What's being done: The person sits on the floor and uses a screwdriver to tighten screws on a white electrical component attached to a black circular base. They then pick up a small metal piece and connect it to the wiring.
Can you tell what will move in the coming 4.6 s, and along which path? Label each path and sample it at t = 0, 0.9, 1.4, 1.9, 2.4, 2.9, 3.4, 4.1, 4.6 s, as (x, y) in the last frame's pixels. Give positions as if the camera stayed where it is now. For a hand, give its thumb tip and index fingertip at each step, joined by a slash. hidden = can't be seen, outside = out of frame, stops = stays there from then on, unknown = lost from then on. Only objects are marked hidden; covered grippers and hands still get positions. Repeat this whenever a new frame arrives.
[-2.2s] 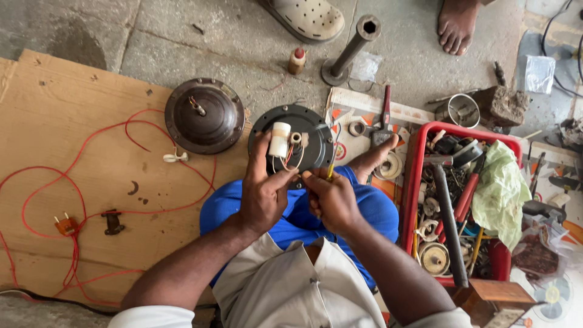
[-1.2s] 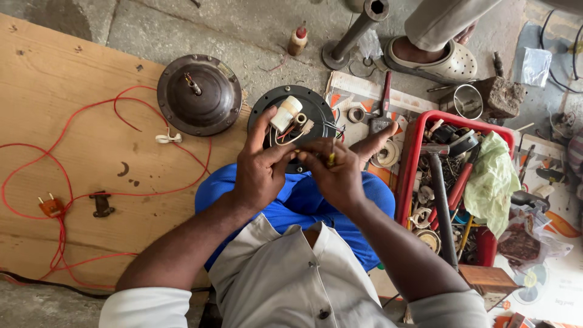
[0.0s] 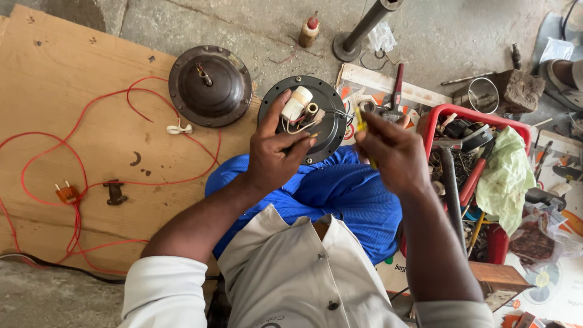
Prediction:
yellow-handled screwdriver: (362, 128) (351, 146) (356, 145) (370, 143) (360, 146) (370, 142) (364, 140) (364, 142) (368, 139)
black round fan motor with white capacitor: (302, 117) (309, 119) (324, 118) (338, 122) (341, 122) (337, 119) (333, 116) stops
left hand: (311, 140)/(309, 129) (313, 133)/(313, 127) (325, 133)/(324, 128) (332, 139)/(334, 131) (333, 139)/(333, 136) (331, 138)/(330, 134) (330, 134)/(331, 127) (332, 134)/(333, 125) (337, 125)/(335, 120)
right hand: (361, 139)/(363, 118) (355, 157)/(356, 146) (367, 150)/(364, 156) (384, 140)/(374, 149) (370, 151)/(362, 156) (382, 139)/(374, 141) (371, 146)/(367, 145) (378, 140)/(367, 150) (369, 146)/(370, 135)

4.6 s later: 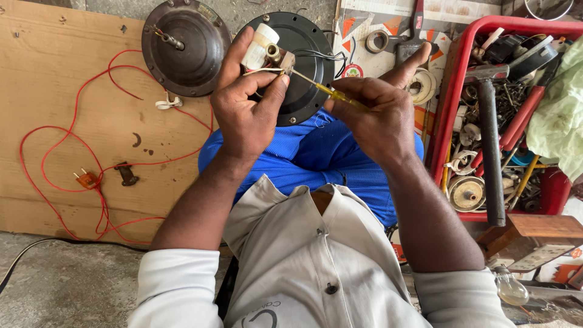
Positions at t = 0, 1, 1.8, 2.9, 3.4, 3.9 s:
yellow-handled screwdriver: (330, 92) (322, 96) (314, 99) (317, 103) (320, 105) (319, 100)
black round fan motor with white capacitor: (281, 64) (278, 67) (271, 66) (271, 71) (278, 75) (274, 70)
left hand: (285, 80)/(281, 73) (282, 86)/(278, 79) (276, 84)/(273, 76) (276, 90)/(272, 83) (282, 93)/(278, 82) (279, 88)/(273, 80)
right hand: (329, 102)/(334, 86) (326, 110)/(331, 92) (320, 93)/(321, 112) (327, 98)/(323, 104) (324, 120)/(330, 103) (326, 107)/(324, 103)

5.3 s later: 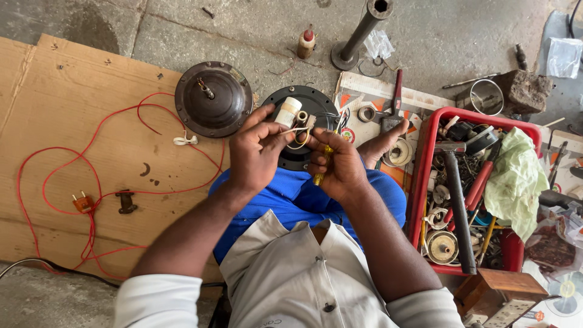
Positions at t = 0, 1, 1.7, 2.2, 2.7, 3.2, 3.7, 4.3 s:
yellow-handled screwdriver: (325, 155) (335, 144) (323, 146) (325, 146) (330, 147) (328, 147) (330, 147) (340, 149)
left hand: (290, 134)/(286, 127) (288, 129)/(284, 123) (288, 142)/(290, 142) (298, 143)/(290, 148) (301, 147)/(295, 155) (297, 147)/(293, 154) (291, 149)/(291, 155) (298, 150)/(294, 146)
right hand: (321, 135)/(319, 134) (317, 144)/(315, 133) (302, 143)/(308, 137) (304, 147)/(313, 135) (307, 150)/(313, 134) (304, 152)/(310, 139) (302, 148)/(319, 140) (315, 151)/(315, 150)

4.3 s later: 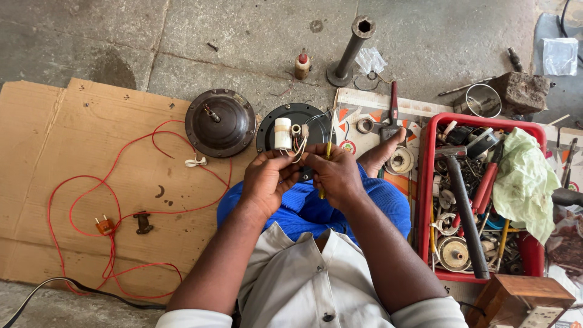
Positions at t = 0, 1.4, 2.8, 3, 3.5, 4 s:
yellow-handled screwdriver: (328, 153) (331, 145) (333, 146) (342, 161) (328, 164) (325, 155)
left hand: (289, 156)/(285, 153) (296, 150)/(287, 148) (296, 143)/(291, 147) (294, 150)/(290, 146) stops
right hand: (305, 157)/(306, 156) (310, 144)/(312, 140) (316, 149)/(320, 139) (327, 158)/(328, 149) (336, 174)/(335, 164) (333, 164)/(333, 154)

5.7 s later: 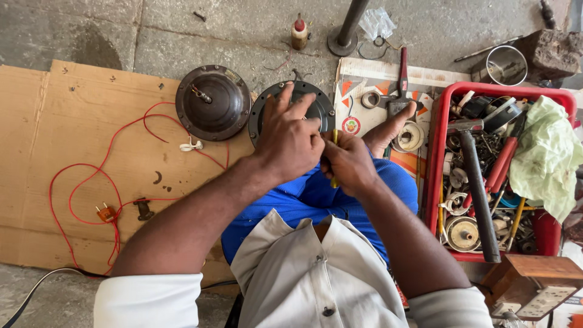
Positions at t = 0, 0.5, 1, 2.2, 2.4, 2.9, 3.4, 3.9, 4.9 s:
yellow-handled screwdriver: (334, 141) (344, 125) (376, 115) (351, 116) (350, 115) (356, 114) (352, 112) (347, 108) (297, 114)
left hand: (314, 136)/(313, 132) (312, 129)/(312, 127) (314, 123)/(312, 126) (308, 116)/(310, 116) (308, 115)/(309, 116) (304, 112)/(307, 112) (307, 110)/(307, 108) (307, 111)/(305, 111) (256, 133)/(270, 128)
right hand: (317, 137)/(316, 149) (324, 128)/(329, 142) (353, 122)/(354, 103) (325, 117)/(324, 110) (325, 116)/(326, 111) (331, 111)/(329, 107) (334, 109)/(325, 106) (323, 108)/(319, 110) (277, 117)/(276, 93)

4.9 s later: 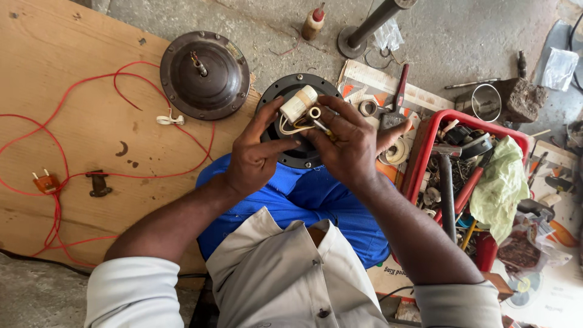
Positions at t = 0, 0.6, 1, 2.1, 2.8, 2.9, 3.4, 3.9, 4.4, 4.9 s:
yellow-handled screwdriver: (330, 134) (327, 120) (355, 161) (348, 166) (347, 167) (354, 166) (349, 165) (407, 154) (402, 145) (429, 148)
black round fan motor with white capacitor: (302, 118) (301, 115) (301, 120) (306, 122) (304, 124) (305, 124) (309, 125) (336, 98) stops
small dark metal piece: (98, 183) (98, 183) (98, 183) (98, 183) (98, 183) (98, 183) (98, 183) (98, 183) (94, 152) (107, 117)
left hand: (279, 142)/(299, 142) (299, 141)/(300, 127) (293, 142)/(295, 133) (310, 148)/(310, 140) (313, 150)/(316, 138) (315, 150)/(317, 139) (319, 156)/(321, 145) (165, 219)/(162, 216) (91, 143)/(83, 150) (103, 122)/(101, 110)
right hand: (308, 132)/(313, 107) (300, 119)/(303, 106) (359, 168)/(358, 149) (351, 178)/(355, 164) (354, 175)/(352, 168) (356, 176)/(360, 167) (372, 169)/(357, 176) (417, 154)/(406, 155) (414, 143)/(401, 145) (418, 156)/(418, 144)

